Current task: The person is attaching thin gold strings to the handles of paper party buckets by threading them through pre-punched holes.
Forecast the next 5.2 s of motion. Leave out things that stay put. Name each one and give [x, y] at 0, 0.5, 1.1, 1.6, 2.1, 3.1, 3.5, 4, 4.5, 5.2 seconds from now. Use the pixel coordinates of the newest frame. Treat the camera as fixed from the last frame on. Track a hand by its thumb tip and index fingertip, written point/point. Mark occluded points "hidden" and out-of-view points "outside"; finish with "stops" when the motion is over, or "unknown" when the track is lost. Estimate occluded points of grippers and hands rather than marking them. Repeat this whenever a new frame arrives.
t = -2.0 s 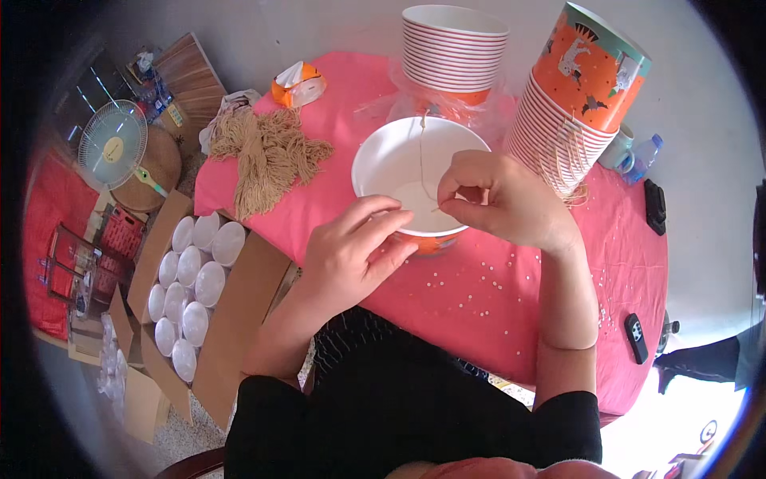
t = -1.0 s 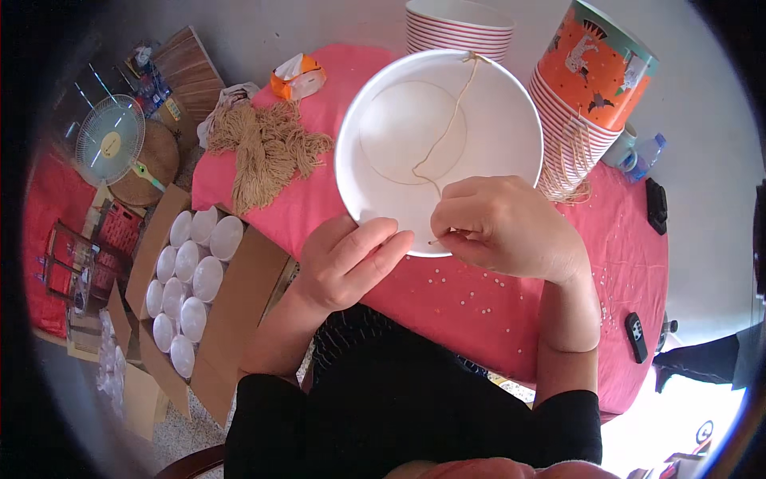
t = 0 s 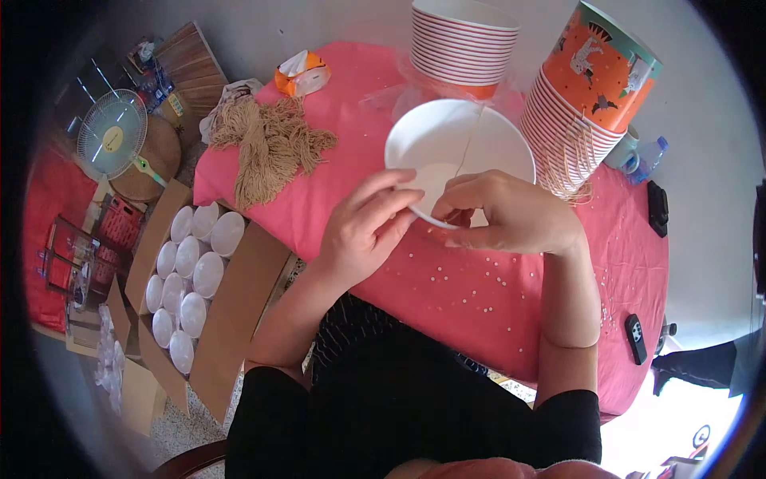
orange paper party bucket: [458, 162] [452, 167] [433, 156] stops
thin gold string: [464, 153] [462, 157] [444, 193] [423, 233] [440, 207] [430, 197] [445, 192] [424, 211] [423, 215] [426, 226]
left hand: [407, 213]/[417, 198] [431, 228]/[421, 223] [368, 191]/[363, 173] [417, 213]/[408, 175] [406, 200]/[406, 195] [413, 203]/[416, 202] [416, 217]/[416, 208] [415, 218]/[421, 215] [421, 220]/[421, 211] [417, 223]/[413, 219]
right hand: [455, 245]/[442, 226] [447, 235]/[440, 220] [476, 186]/[470, 175] [433, 217]/[425, 202] [465, 189]/[460, 181] [448, 208]/[442, 192] [475, 185]/[476, 183] [444, 208]/[443, 201] [439, 210]/[437, 204] [434, 220]/[436, 220]

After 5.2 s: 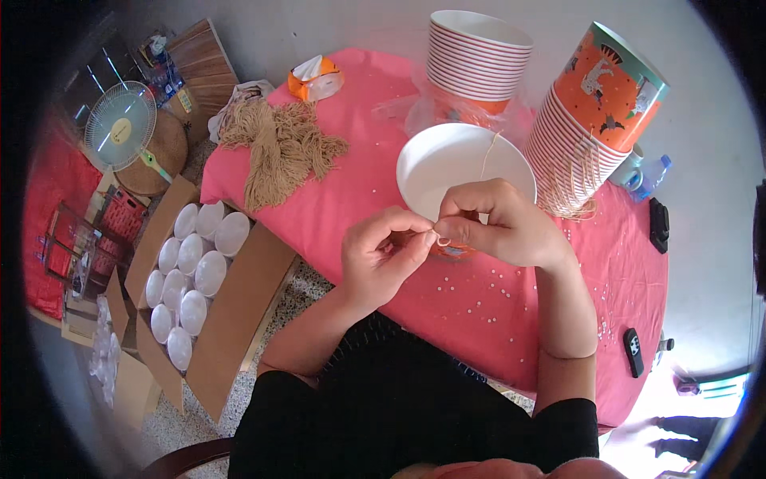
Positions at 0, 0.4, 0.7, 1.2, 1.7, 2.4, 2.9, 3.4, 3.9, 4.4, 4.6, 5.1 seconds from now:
orange paper party bucket: [457, 175] [457, 175] [457, 175] [457, 175] [457, 175] [457, 175] [457, 175] [478, 194] [460, 196] [449, 192] [472, 151] [648, 29]
thin gold string: [438, 237] [424, 224] [424, 224] [433, 211] [440, 202] [435, 198] [474, 178] [491, 181] [482, 156] [443, 143] hidden hidden
left hand: [429, 234]/[425, 229] [413, 215]/[412, 214] [409, 215]/[416, 221] [413, 226]/[418, 222] [417, 236]/[421, 227] [422, 209]/[419, 201] [412, 210]/[410, 206] [408, 215]/[419, 187] [376, 190]/[375, 170] [371, 171]/[379, 165] [396, 156]/[398, 148] [435, 193]/[436, 188]
right hand: [446, 231]/[448, 232] [431, 231]/[433, 219] [436, 225]/[438, 217] [450, 214]/[455, 207] [459, 198]/[465, 186] [468, 206]/[461, 190] [534, 167]/[539, 154] [547, 148]/[554, 142] [540, 166]/[544, 156] [503, 216]/[496, 169] [534, 116]/[538, 84] unknown

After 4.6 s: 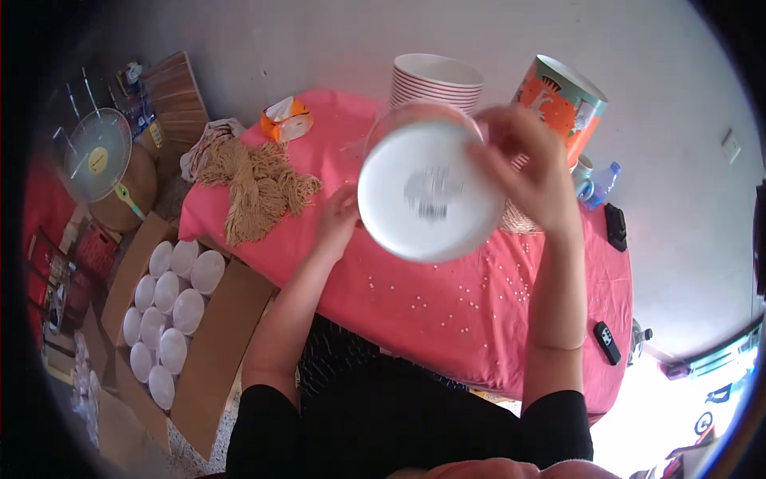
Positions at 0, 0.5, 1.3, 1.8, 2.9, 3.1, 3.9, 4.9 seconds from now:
orange paper party bucket: [431, 182] [586, 53] [555, 110] [535, 106] stops
orange paper party bucket: [438, 73] [438, 73] [438, 73] [438, 73] [438, 73] [438, 73] [426, 69] [374, 180]
left hand: [364, 192]/[365, 184] [401, 223]/[401, 218] [399, 225]/[400, 220] [398, 222]/[399, 217] [397, 222]/[398, 217] [399, 220]/[401, 215] [400, 223]/[400, 217] [333, 182]/[340, 164]
right hand: [479, 149]/[482, 123] [650, 37]/[644, 34] [599, 81]/[600, 94] [434, 317]/[414, 288] [435, 203]/[424, 176] [437, 101]/[435, 88] [444, 71]/[447, 68] [444, 203]/[437, 188]

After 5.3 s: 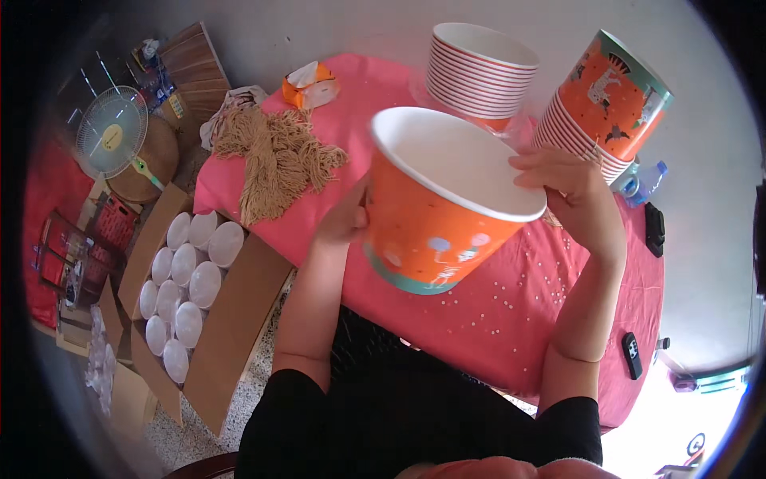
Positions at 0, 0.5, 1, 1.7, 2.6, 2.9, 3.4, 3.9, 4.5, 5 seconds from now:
orange paper party bucket: [445, 201] [460, 172] [442, 163] [444, 165] [445, 164] [445, 165] [457, 167] [484, 198] [485, 199] [479, 206]
thin gold string: hidden hidden hidden hidden hidden hidden hidden hidden [334, 161] [370, 219]
left hand: [378, 209]/[394, 146] [452, 241]/[425, 158] [448, 229]/[430, 163] [450, 228]/[444, 173] [450, 226]/[442, 175] [449, 226]/[443, 175] [453, 236]/[419, 159] [412, 213]/[412, 193] [331, 179]/[333, 174] [440, 295]/[440, 291]
right hand: [540, 190]/[527, 175] [462, 221]/[442, 187] [470, 193]/[463, 167] [463, 186]/[463, 180] [468, 192]/[463, 184] [468, 194]/[463, 185] [468, 213]/[457, 181] [460, 237]/[444, 199] [452, 238]/[451, 208] [473, 225]/[467, 197]

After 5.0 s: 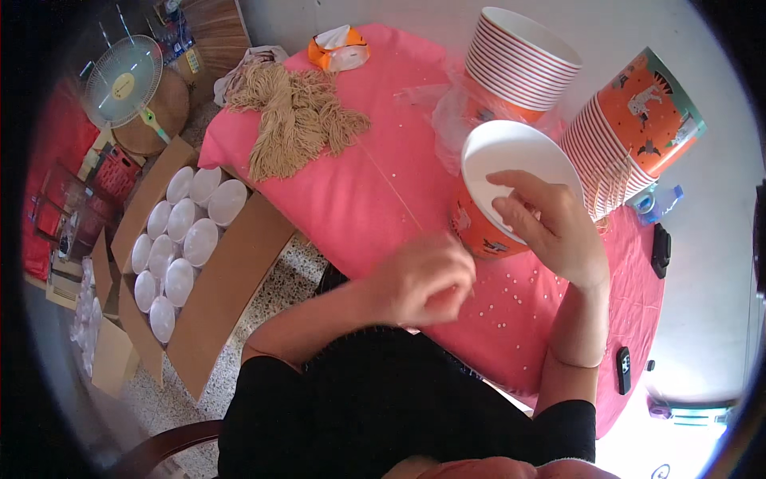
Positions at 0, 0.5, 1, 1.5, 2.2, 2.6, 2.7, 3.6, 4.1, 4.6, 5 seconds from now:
orange paper party bucket: [510, 192] [516, 207] [514, 210] [515, 208] [536, 217] stops
thin gold string: [393, 189] [368, 182] [369, 186] [371, 187] [457, 205] [524, 176] [527, 179] [456, 206] [474, 225] [493, 223] [490, 252]
left hand: [455, 279]/[457, 275] [454, 210]/[448, 203] [461, 206]/[455, 199] [464, 206]/[461, 198] [465, 211]/[463, 191] [415, 196]/[420, 180] [409, 198]/[416, 184] [423, 216]/[427, 204] [458, 229]/[459, 224] [443, 231]/[442, 222] [472, 240]/[476, 222]
right hand: [501, 210]/[498, 180] [513, 274]/[503, 237] [513, 216]/[499, 209] [501, 218]/[495, 204] [508, 198]/[505, 193] [661, 146]/[645, 140] [685, 155]/[669, 141] [560, 259]/[552, 240] [487, 239]/[483, 215] [532, 232]/[531, 225] [507, 238]/[506, 227]

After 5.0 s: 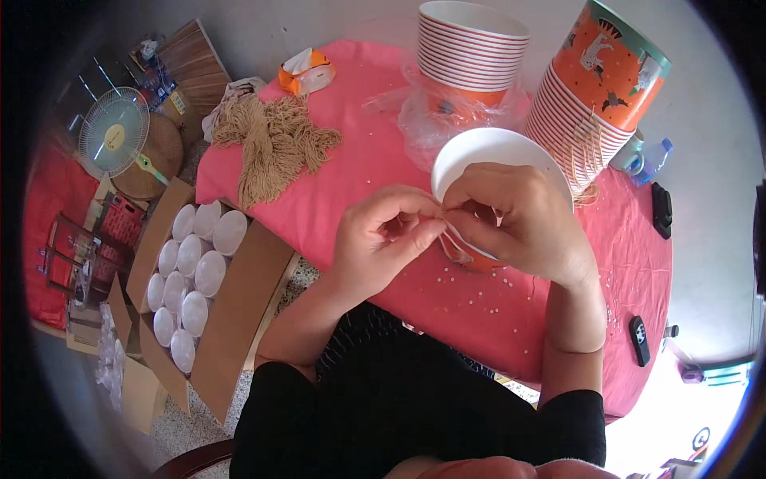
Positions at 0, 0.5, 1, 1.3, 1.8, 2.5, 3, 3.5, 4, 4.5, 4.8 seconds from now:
thin gold string: [450, 237] [429, 233] [436, 235] [432, 231] [489, 219] [458, 233] [469, 231] [459, 246] [456, 246] [457, 245] [447, 249]
left hand: [434, 228]/[434, 210] [409, 208]/[412, 197] [408, 207]/[414, 198] [409, 206]/[418, 196] [456, 224]/[458, 215] [433, 204]/[442, 198] [430, 202]/[436, 198] [434, 211]/[440, 203] [438, 215]/[435, 208] [424, 197]/[424, 189] [419, 198]/[423, 197]
right hand: [462, 220]/[458, 209] [441, 264]/[452, 252] [490, 235]/[486, 229] [490, 218]/[487, 215] [476, 189]/[478, 178] [473, 194]/[468, 186] [479, 187]/[474, 184] [457, 203]/[459, 198] [459, 211]/[460, 205] [451, 208]/[454, 194] [450, 209]/[448, 197]

